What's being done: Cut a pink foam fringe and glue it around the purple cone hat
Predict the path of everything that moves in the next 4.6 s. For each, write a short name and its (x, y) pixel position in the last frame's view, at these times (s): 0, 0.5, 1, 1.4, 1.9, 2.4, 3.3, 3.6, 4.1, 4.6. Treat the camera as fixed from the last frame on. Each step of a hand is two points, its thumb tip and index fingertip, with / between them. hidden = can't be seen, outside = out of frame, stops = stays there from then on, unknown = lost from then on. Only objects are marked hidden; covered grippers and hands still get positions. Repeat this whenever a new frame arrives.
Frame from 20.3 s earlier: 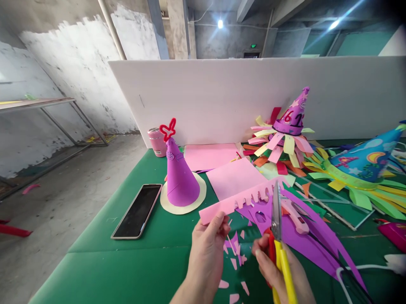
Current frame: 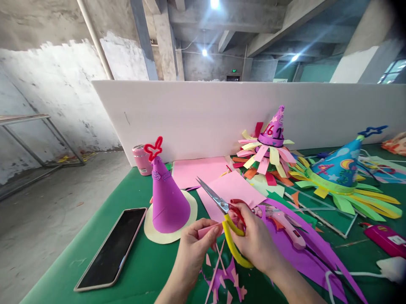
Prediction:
pink foam fringe strip: (219, 226) (221, 207) (213, 193) (224, 194) (222, 190) (220, 191) (226, 195) (234, 202) (243, 220) (250, 231)
scissors with yellow and red handles: (227, 213) (239, 230) (240, 249) (237, 248) (234, 252) (233, 251) (234, 257) (236, 258) (236, 265) (238, 267)
left hand: (223, 225)/(221, 232) (204, 219)/(202, 226) (197, 216)/(194, 223) (201, 218)/(200, 225) (207, 224)/(209, 230) (206, 223)/(207, 228) (208, 225)/(209, 233) (203, 222)/(206, 232) (197, 219)/(201, 230) (202, 221)/(205, 233)
right hand: (229, 224)/(228, 210) (233, 245)/(239, 239) (239, 265)/(243, 244) (236, 265)/(240, 243) (229, 272)/(232, 252) (233, 269)/(232, 249) (232, 274)/(229, 267) (232, 285)/(235, 285) (230, 280)/(231, 290) (240, 287)/(234, 288)

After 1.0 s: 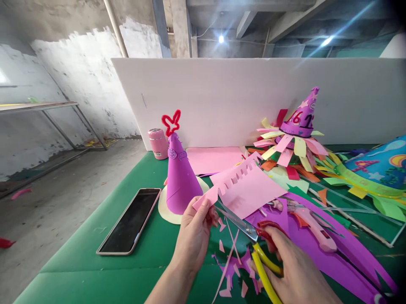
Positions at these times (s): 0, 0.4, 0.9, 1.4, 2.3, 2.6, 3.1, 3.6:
pink foam fringe strip: (228, 178) (240, 180) (239, 176) (237, 177) (243, 181) (252, 189) (263, 208) (271, 221)
scissors with yellow and red handles: (256, 239) (253, 238) (251, 241) (249, 239) (253, 246) (256, 247) (254, 255) (256, 257)
left hand: (212, 198)/(209, 206) (217, 201)/(215, 208) (224, 207)/(225, 214) (223, 206)/(224, 212) (225, 208)/(225, 216) (219, 204)/(222, 216) (213, 200)/(217, 213) (219, 203)/(221, 217)
right hand: (255, 255)/(259, 234) (252, 255)/(256, 233) (248, 260)/(248, 241) (251, 258)/(246, 238) (252, 263)/(245, 256) (254, 275)/(253, 274) (249, 269)/(246, 279) (260, 278)/(250, 278)

